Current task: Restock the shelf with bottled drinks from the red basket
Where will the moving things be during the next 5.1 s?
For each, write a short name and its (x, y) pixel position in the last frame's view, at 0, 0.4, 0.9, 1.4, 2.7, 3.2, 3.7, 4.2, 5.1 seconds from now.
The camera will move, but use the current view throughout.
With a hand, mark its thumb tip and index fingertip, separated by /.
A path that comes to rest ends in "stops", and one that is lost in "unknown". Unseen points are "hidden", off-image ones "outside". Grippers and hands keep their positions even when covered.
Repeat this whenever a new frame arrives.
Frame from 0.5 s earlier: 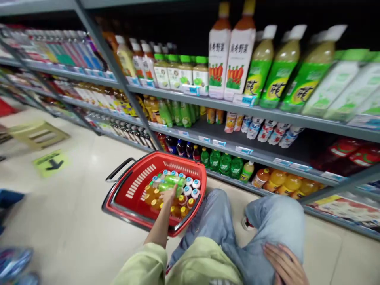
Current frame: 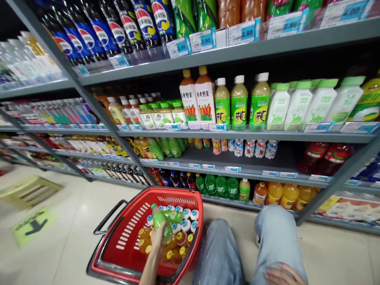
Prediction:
green apple drink bottle: (171, 222) (176, 218) (227, 209) (226, 172) (238, 178) (238, 175) (237, 176) (237, 176) (235, 179)

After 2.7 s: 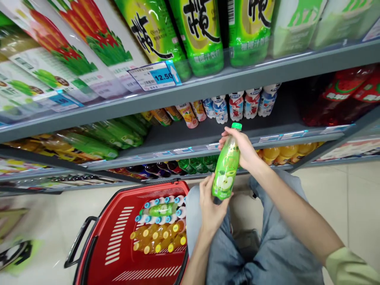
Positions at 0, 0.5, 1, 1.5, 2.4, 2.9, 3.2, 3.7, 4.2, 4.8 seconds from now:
green apple drink bottle: (227, 164) (226, 161) (225, 163) (224, 163) (222, 167) (221, 178) (216, 175) (198, 171) (197, 176) (183, 174)
left hand: (229, 191)/(214, 174) (224, 194)/(207, 176) (201, 182)/(229, 192) (202, 183)/(229, 195) (226, 194)/(210, 181) (232, 201)/(212, 176) (224, 195)/(205, 175) (203, 193)/(187, 174) (183, 167)/(180, 152) (181, 171)/(174, 167)
right hand: (224, 126)/(224, 134) (228, 121)/(227, 131) (228, 124)/(227, 133) (228, 124)/(227, 133) (220, 131)/(220, 134) (214, 139)/(224, 148) (205, 148)/(211, 145) (186, 179)/(194, 160) (186, 189)/(194, 163) (183, 187)/(188, 158)

